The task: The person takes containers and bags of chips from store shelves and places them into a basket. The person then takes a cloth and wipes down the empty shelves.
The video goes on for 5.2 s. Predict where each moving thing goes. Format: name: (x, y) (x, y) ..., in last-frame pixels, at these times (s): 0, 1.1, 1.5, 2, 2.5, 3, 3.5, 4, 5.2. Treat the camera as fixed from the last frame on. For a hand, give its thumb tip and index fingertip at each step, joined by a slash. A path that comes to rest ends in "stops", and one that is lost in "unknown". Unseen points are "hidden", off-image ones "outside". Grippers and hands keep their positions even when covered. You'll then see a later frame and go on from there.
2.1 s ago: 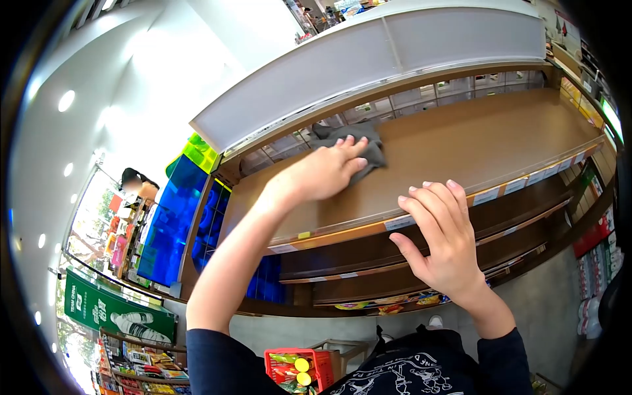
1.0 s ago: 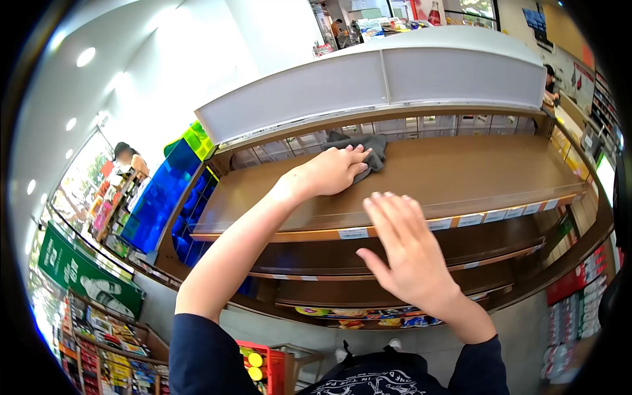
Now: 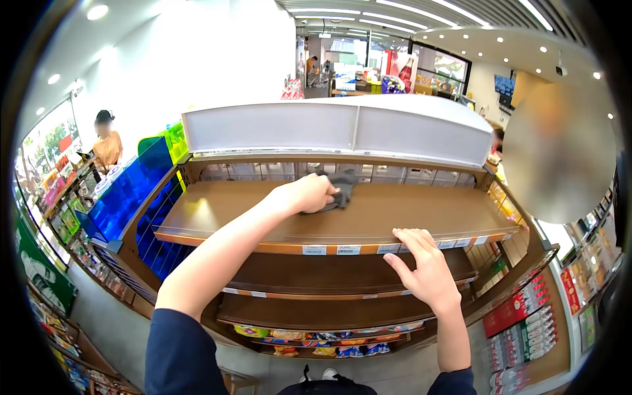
dark gray cleaning cloth: (334, 189) (387, 204) (392, 188) (419, 215) (414, 198) (383, 211) (403, 212) (450, 211) (466, 216)
left hand: (331, 200)/(335, 194) (388, 219)/(388, 213) (395, 198)/(391, 190) (401, 226)/(422, 228) (423, 206)/(424, 196) (391, 230)/(388, 210) (401, 238)/(410, 217) (454, 237)/(454, 214) (470, 233)/(467, 220)
right hand: (389, 256)/(400, 232) (440, 245)/(451, 226) (445, 246)/(454, 232) (443, 242)/(453, 232) (449, 242)/(457, 232) (468, 240)/(469, 235) (482, 241)/(488, 234) (477, 241)/(488, 230) (480, 245)/(488, 231)

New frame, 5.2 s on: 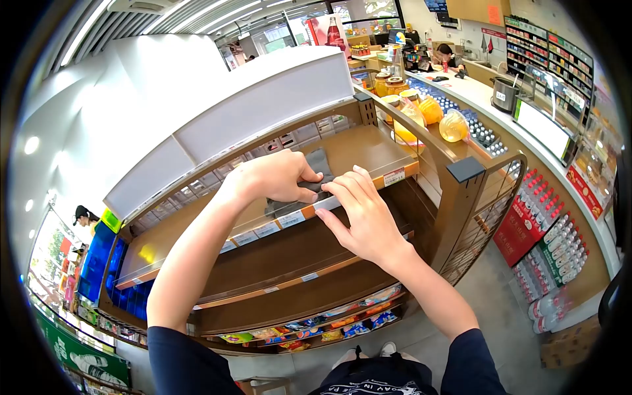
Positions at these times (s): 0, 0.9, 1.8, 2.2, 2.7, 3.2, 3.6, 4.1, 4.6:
dark gray cleaning cloth: (301, 180) (368, 134) (379, 149) (282, 171) (170, 164) (120, 272) (102, 319) (127, 318) (126, 295)
left hand: (310, 200)/(314, 181) (367, 145)/(377, 134) (373, 164)/(387, 165) (264, 182)/(286, 181) (150, 181)/(147, 163) (113, 288)/(105, 280) (102, 328)/(96, 321) (132, 321)/(119, 311) (131, 301)/(121, 288)
right hand: (323, 213)/(329, 189) (321, 205)/(327, 185) (326, 204)/(327, 184) (325, 205)/(328, 185) (325, 205)/(327, 185) (334, 196)/(328, 182) (343, 168)/(346, 161) (146, 303)/(159, 302) (131, 294)/(124, 288)

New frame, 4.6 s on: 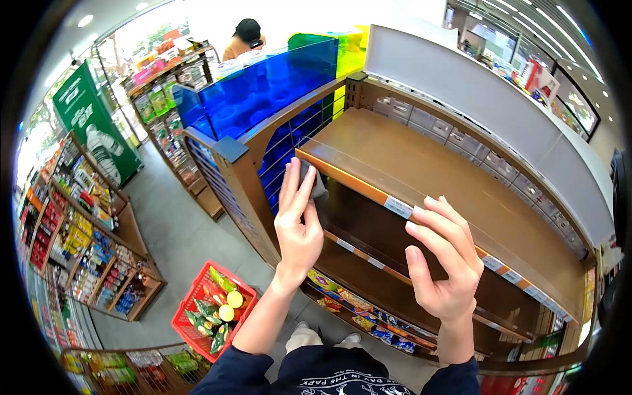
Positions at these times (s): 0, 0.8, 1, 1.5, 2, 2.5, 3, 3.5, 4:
dark gray cleaning cloth: (310, 183) (324, 191) (303, 174) (301, 179) (322, 188) (347, 203) (361, 210) (373, 215) (381, 221)
left hand: (306, 198)/(313, 167) (335, 203)/(337, 179) (320, 191)/(318, 169) (309, 196)/(316, 173) (338, 214)/(339, 182) (363, 232)/(369, 200) (371, 237)/(384, 206) (380, 243)/(394, 212) (385, 249)/(400, 217)
right hand: (411, 247)/(412, 229) (339, 244)/(341, 229) (293, 229)/(294, 210) (323, 192)/(333, 182) (355, 198)/(360, 195) (384, 214)/(393, 213) (402, 223)/(409, 221) (412, 229)/(420, 226) (421, 234)/(429, 232)

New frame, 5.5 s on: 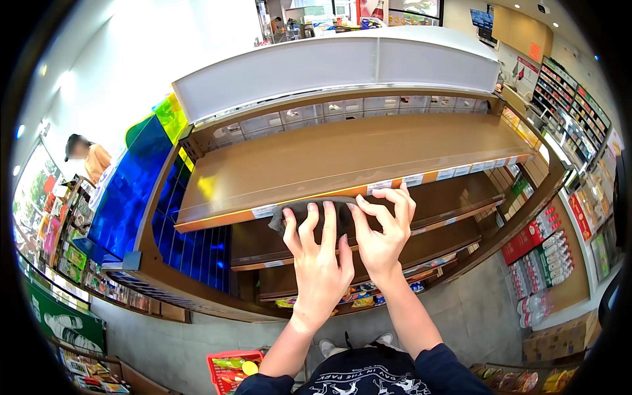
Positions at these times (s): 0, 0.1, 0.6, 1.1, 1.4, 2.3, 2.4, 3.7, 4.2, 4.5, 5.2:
dark gray cleaning cloth: (313, 218) (316, 217) (331, 214) (345, 210) (348, 209) (357, 208) (359, 208) (387, 202) (393, 203) (399, 199) (400, 201)
left hand: (339, 243)/(332, 206) (342, 242)/(335, 207) (355, 239)/(351, 202) (369, 235)/(365, 201) (372, 234)/(369, 200) (382, 232)/(378, 197) (383, 231)/(380, 196) (412, 222)/(403, 189) (411, 223)/(405, 185) (415, 223)/(405, 186) (426, 221)/(411, 189)
right hand: (355, 207)/(361, 203) (357, 206)/(363, 201) (371, 203)/(378, 199) (384, 200)/(392, 195) (388, 199)/(396, 193) (396, 196)/(404, 192) (398, 196)/(406, 191) (417, 195)/(428, 188) (420, 210)/(424, 207) (424, 198)/(438, 184) (427, 185)/(438, 183)

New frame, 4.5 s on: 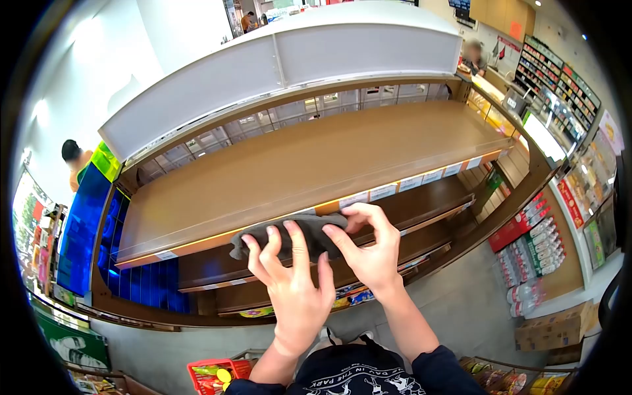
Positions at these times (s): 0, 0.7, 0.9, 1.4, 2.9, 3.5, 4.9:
dark gray cleaning cloth: (291, 238) (296, 237) (309, 235) (332, 228) hidden (376, 213) (429, 195)
left hand: (319, 261)/(293, 224) (334, 259)/(304, 225) (347, 252)/(318, 221) (367, 246)/(345, 213) unknown
right hand: (328, 232)/(348, 213) (334, 214)/(347, 212) (345, 212)/(360, 209) (370, 205)/(384, 205) unknown

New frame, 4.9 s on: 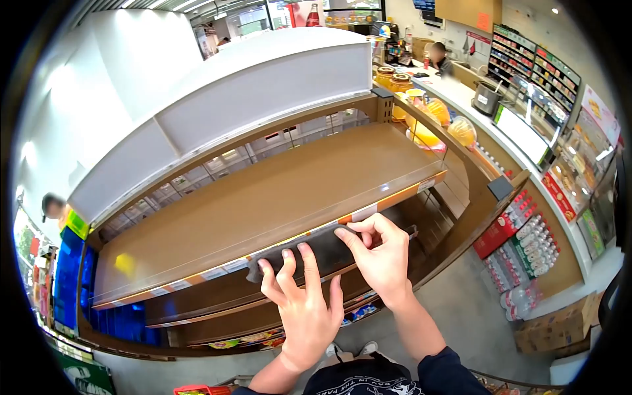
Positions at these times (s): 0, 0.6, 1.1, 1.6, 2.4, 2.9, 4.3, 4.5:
dark gray cleaning cloth: (301, 259) (311, 251) (319, 251) (325, 250) (336, 245) (347, 241) (377, 226) (380, 224)
left hand: (332, 282)/(308, 248) (349, 276)/(320, 242) (357, 270)/(325, 239) (360, 268)/(330, 238) (368, 265)/(344, 233) (376, 262)/(356, 229) unknown
right hand: (343, 232)/(354, 230) (356, 223)/(366, 225) (358, 222)/(372, 222) unknown

